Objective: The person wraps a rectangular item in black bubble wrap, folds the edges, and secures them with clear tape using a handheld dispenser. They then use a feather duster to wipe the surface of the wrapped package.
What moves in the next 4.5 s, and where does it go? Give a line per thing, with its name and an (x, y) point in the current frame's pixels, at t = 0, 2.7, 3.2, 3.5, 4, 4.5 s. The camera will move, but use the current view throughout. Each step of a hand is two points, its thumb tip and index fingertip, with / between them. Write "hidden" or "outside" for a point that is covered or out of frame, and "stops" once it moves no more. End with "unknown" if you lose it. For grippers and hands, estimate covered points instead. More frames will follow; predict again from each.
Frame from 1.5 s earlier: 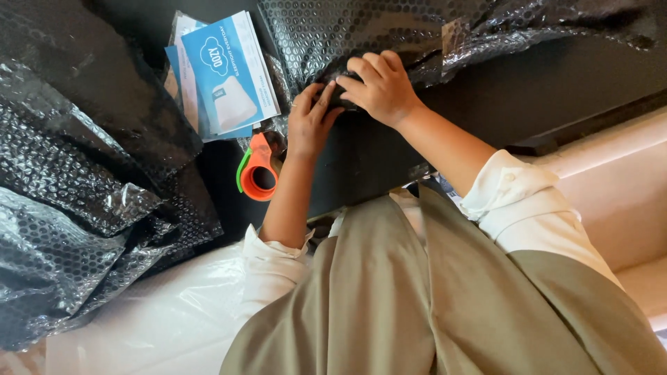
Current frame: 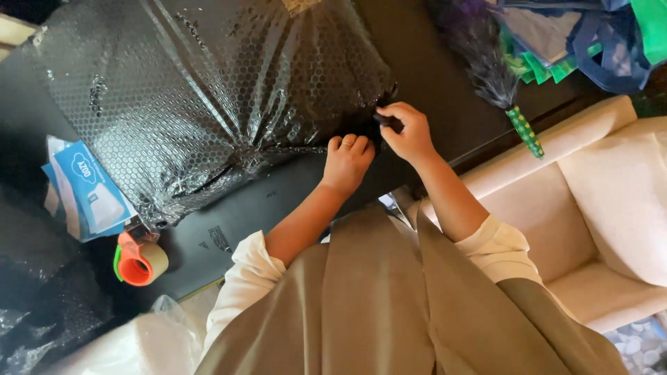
black bubble-wrapped package: (214, 89) hidden (205, 115) (210, 108) (210, 94) (226, 101)
right hand: (381, 127)/(377, 111) (317, 260)/(314, 260) (360, 107)/(371, 93) (358, 93)/(369, 80) (359, 95)/(374, 77) (375, 103)/(399, 47)

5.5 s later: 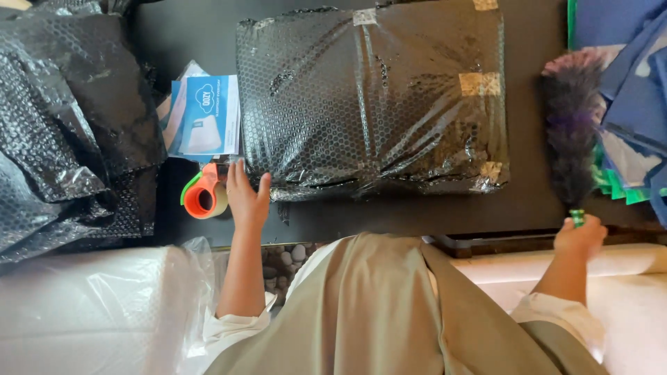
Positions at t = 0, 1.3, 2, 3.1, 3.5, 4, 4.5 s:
feather duster with green handle: (572, 130) (318, 53) (382, 77) (351, 157) (362, 113) (451, 75) (549, 102)
left hand: (267, 176)/(241, 161) (293, 181)/(264, 156) stops
right hand: (569, 217)/(584, 216) (392, 107)/(385, 92) (442, 136)/(439, 123) (450, 182)/(443, 170) (451, 171)/(448, 161) (491, 156)/(493, 147) (555, 171)/(555, 165)

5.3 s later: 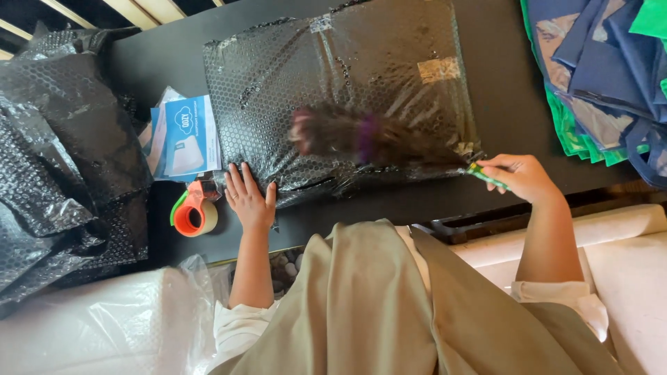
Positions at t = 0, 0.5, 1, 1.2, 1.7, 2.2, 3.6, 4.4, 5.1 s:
black bubble-wrapped package: (336, 94) (341, 102) (362, 141) (355, 116) (332, 76) (332, 109) stops
feather duster with green handle: (391, 144) (497, 77) (504, 84) (504, 84) (504, 84) (504, 84) (307, 60) (311, 126) (354, 113)
left hand: (272, 183)/(243, 165) (229, 193)/(221, 186) (109, 220)/(141, 189) (153, 167)/(150, 150) (224, 149)/(215, 162) (224, 197)/(205, 188) (284, 186)/(229, 166) stops
right hand: (488, 166)/(479, 161) (491, 145)/(501, 137) (558, 159)/(569, 118) (526, 127)/(562, 69) (454, 107)/(468, 106) (507, 174)/(535, 164) (382, 125)/(375, 108) (412, 165)/(413, 134) (459, 136)/(458, 118)

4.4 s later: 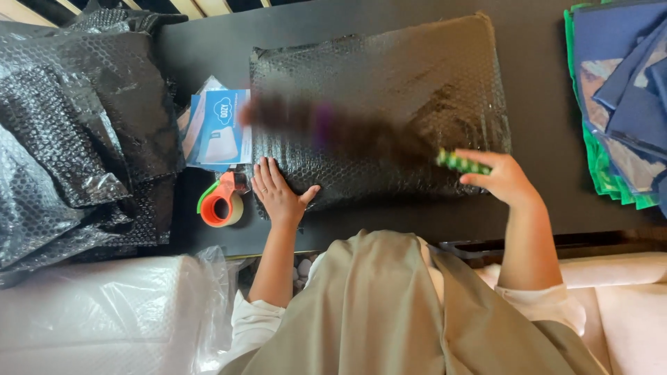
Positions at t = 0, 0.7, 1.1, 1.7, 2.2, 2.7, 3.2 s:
feather duster with green handle: (354, 130) (396, 123) (393, 150) (420, 166) (446, 90) (498, 113) (575, 117)
left hand: (319, 188)/(271, 160) (322, 188)/(271, 160) (322, 189)/(272, 161) (319, 186)/(271, 160) (317, 183)/(268, 159) (312, 186)/(266, 155) (301, 182)/(267, 155)
right hand: (458, 180)/(460, 150) (504, 157)/(504, 140) (513, 149)/(509, 132) (548, 162)/(532, 153) (550, 182)/(544, 161) (520, 193)/(529, 178) (559, 186)/(572, 182)

